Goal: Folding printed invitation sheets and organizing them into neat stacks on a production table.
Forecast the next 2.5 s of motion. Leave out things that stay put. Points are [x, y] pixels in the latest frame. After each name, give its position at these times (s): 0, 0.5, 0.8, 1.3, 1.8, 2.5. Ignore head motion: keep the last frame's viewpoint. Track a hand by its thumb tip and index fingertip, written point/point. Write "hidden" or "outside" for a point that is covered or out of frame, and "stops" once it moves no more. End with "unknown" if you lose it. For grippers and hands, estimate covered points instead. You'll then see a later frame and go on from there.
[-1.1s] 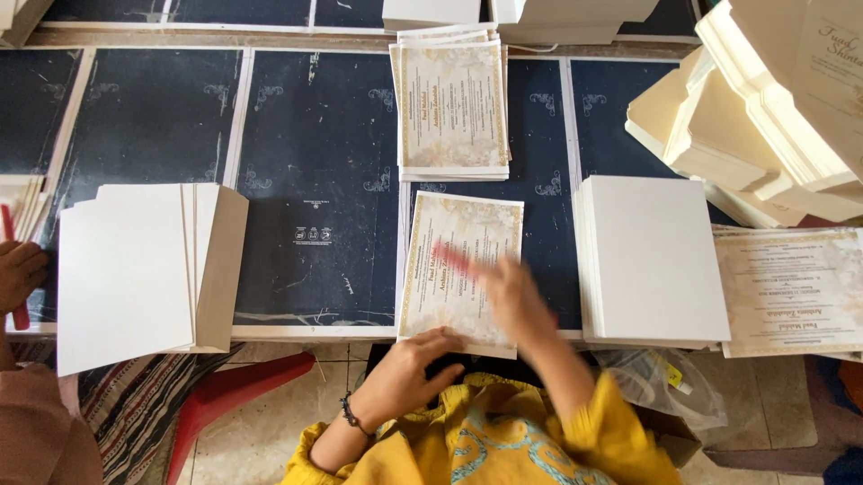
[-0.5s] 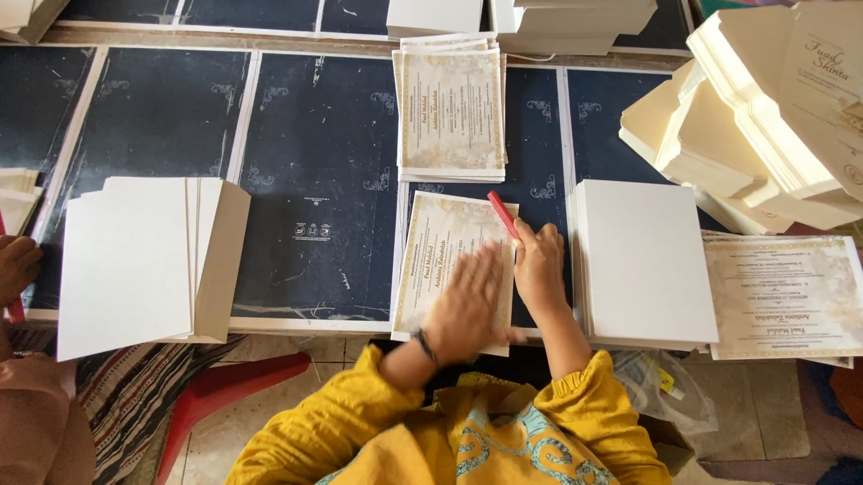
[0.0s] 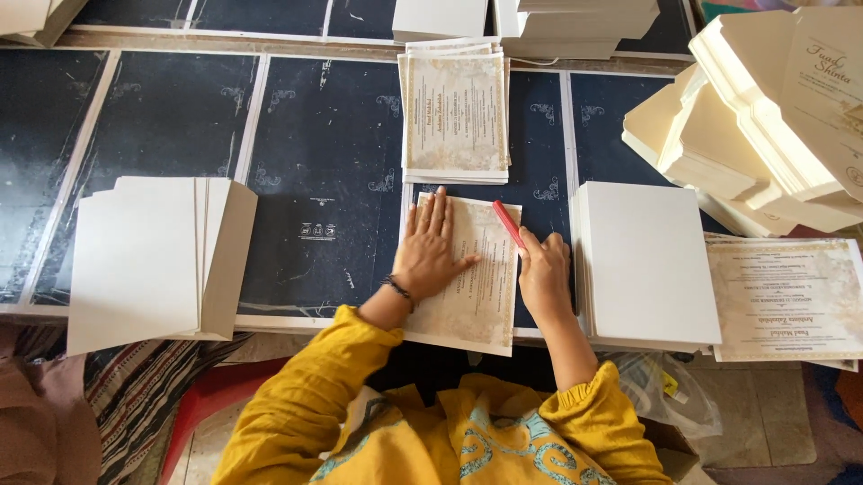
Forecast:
printed invitation sheet: [461, 273] [461, 275] [465, 269] [438, 102] [451, 108] [451, 108]
red folding stick: [511, 228] [511, 233] [513, 244] [533, 239] [529, 238] [523, 237]
left hand: [486, 264]/[455, 204] [456, 341]/[437, 280] [437, 291]/[409, 256] [398, 120]/[383, 104] [434, 215]/[407, 162] [448, 247]/[404, 196]
right hand: [525, 253]/[522, 232] [526, 262]/[523, 241] [527, 269]/[530, 257] [528, 257]/[549, 247] [519, 257]/[542, 248] [514, 259]/[536, 252]

